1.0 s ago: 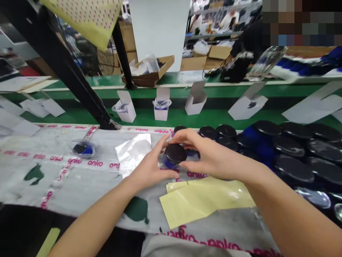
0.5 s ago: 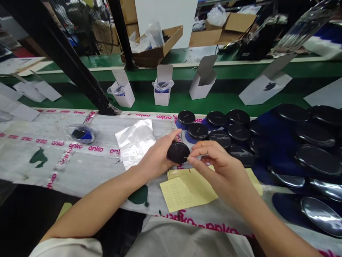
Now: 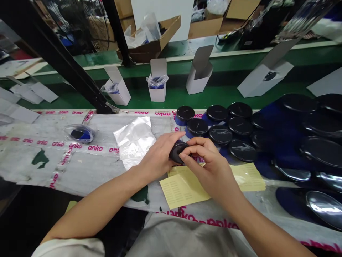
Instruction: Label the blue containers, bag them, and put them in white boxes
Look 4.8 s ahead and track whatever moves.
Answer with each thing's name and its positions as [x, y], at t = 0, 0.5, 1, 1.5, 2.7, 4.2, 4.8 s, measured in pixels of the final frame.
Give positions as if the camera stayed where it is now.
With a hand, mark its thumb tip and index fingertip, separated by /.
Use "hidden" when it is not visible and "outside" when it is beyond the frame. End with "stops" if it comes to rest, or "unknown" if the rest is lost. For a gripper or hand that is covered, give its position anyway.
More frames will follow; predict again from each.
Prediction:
blue container with black lid: [178, 152] [179, 152] [179, 152] hidden [187, 150] [189, 154] [178, 143]
clear plastic bag: hidden hidden hidden [136, 132] [165, 155] [181, 151] [178, 148]
left hand: [180, 157]/[186, 134] [173, 155]/[186, 138] [163, 151]/[172, 130] [138, 123]/[138, 120] [165, 151]/[155, 151] [162, 149]/[168, 135] [171, 142]/[169, 139]
right hand: [184, 154]/[181, 158] [184, 153]/[183, 157] [174, 160]/[175, 141] [157, 151]/[151, 148] [163, 146]/[161, 139] [194, 155]/[185, 148] [183, 138]/[174, 135]

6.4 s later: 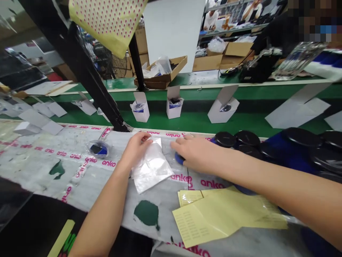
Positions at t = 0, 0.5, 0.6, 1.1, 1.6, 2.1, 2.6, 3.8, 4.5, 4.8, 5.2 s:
blue container with black lid: [181, 157] [190, 163] [190, 163] [190, 163] [190, 163] [190, 163] [190, 163] [190, 163] [188, 162] [190, 165] [191, 164]
clear plastic bag: hidden hidden hidden [153, 139] [186, 169] [176, 179] [170, 186] [201, 193] [193, 167] [194, 169] [194, 161]
left hand: [151, 141]/[151, 138] [153, 140]/[154, 136] [153, 142]/[154, 141] [136, 125]/[137, 126] [164, 151]/[161, 151] [161, 151]/[159, 152] [161, 156]/[156, 149] [186, 178]/[183, 182] [173, 153]/[178, 152] [174, 161]/[184, 154] [190, 166]/[181, 141]
right hand: [188, 159]/[174, 152] [153, 182]/[149, 174] [149, 190]/[146, 176] [158, 197]/[154, 194] [168, 158]/[163, 150] [174, 148]/[168, 154] [171, 157]/[166, 163] [201, 177]/[205, 167] [199, 165]/[197, 162] [202, 172]/[197, 174] [192, 180]/[191, 171]

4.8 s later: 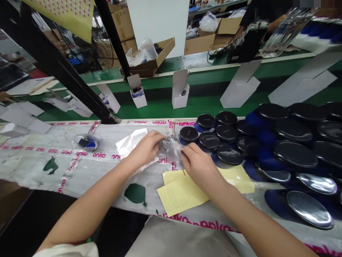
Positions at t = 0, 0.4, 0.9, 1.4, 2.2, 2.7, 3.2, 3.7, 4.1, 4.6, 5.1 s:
blue container with black lid: [170, 148] [167, 146] [162, 141] [168, 91] [164, 95] [150, 92] stops
clear plastic bag: [171, 150] [165, 143] [161, 138] [165, 89] [164, 94] [150, 91] stops
left hand: [158, 146]/[168, 139] [170, 149]/[164, 127] [161, 141]/[164, 135] [147, 143]/[146, 134] [132, 145]/[136, 132] [140, 148]/[145, 139] [145, 142]/[146, 141] [144, 141]/[145, 137] [142, 140]/[143, 139] [139, 132]/[142, 136] [141, 134]/[139, 134]
right hand: [183, 153]/[180, 155] [172, 161]/[171, 153] [164, 146]/[164, 136] [167, 96]/[172, 86] [163, 106]/[167, 86] [157, 180]/[150, 169] [151, 158]/[160, 147] [151, 165]/[153, 158] [153, 178]/[153, 168] [161, 177]/[153, 169] [158, 179]/[153, 169]

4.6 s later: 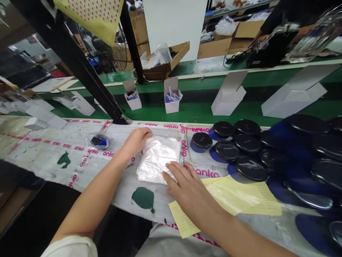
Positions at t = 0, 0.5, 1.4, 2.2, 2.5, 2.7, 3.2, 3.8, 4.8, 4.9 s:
blue container with black lid: [201, 142] [201, 142] [201, 142] [201, 143] [197, 145] [185, 143] [187, 142] [184, 133] [192, 95] [181, 95]
clear plastic bag: hidden [159, 150] [222, 187] [215, 150] [206, 150] [191, 145] [191, 142] [186, 133] [190, 94] [180, 95]
left hand: [150, 135]/[153, 138] [151, 137]/[150, 136] [188, 160]/[189, 161] [205, 129]/[209, 127] [194, 134]/[197, 136] [179, 133]/[179, 137] [177, 140]/[183, 126] [183, 132]/[181, 130] [156, 145]/[159, 139] [154, 146]/[158, 140]
right hand: [171, 184]/[163, 174] [167, 186]/[162, 174] [194, 162]/[190, 162] [211, 162]/[204, 145] [207, 163]/[199, 140] [198, 153]/[188, 140] [193, 153]/[189, 144] [191, 134]/[187, 129] [197, 105]/[199, 102] [200, 116]/[202, 111]

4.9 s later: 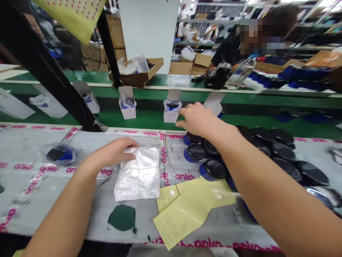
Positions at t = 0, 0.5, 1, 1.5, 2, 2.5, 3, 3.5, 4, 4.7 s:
blue container with black lid: [194, 153] [173, 149] [166, 145] stops
clear plastic bag: hidden hidden hidden [137, 159] [136, 156] [154, 153] [159, 172] [176, 171] [177, 160] [173, 143]
left hand: [136, 155]/[139, 148] [133, 150]/[131, 151] [137, 152]/[134, 147] [132, 148]/[127, 150] [128, 140]/[127, 144] [141, 140]/[136, 136] [162, 158]/[161, 152] [171, 153]/[167, 154] [163, 144]/[159, 145] [168, 154]/[165, 132]
right hand: [177, 125]/[179, 120] [181, 150]/[169, 146] [144, 186]/[135, 178] [147, 189]/[137, 177] [146, 188]/[138, 179] [176, 141]/[173, 130] [169, 152]/[169, 153] [170, 151]/[172, 151] [177, 148]/[177, 144] [169, 153]/[169, 139]

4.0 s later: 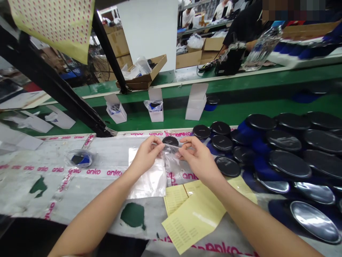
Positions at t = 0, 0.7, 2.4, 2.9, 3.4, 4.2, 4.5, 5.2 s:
blue container with black lid: [170, 143] [171, 144] [180, 100] [173, 107] stops
blue container with black lid: [211, 104] [211, 104] hidden [196, 103] [195, 127] [183, 160] [184, 158] [177, 156]
clear plastic bag: [174, 161] [172, 143] [180, 100] [173, 106] stops
yellow label sheet: [194, 218] [194, 218] [194, 218] [194, 218] [194, 218] [194, 218] [194, 218] [195, 210]
left hand: [165, 144]/[161, 146] [172, 154]/[167, 132] unknown
right hand: [179, 147]/[180, 143] [173, 152]/[173, 138] [177, 110]/[179, 100] [189, 102]/[191, 97] [200, 138]/[185, 114] [190, 186]/[184, 162] [213, 196]/[205, 192] [197, 228]/[195, 211]

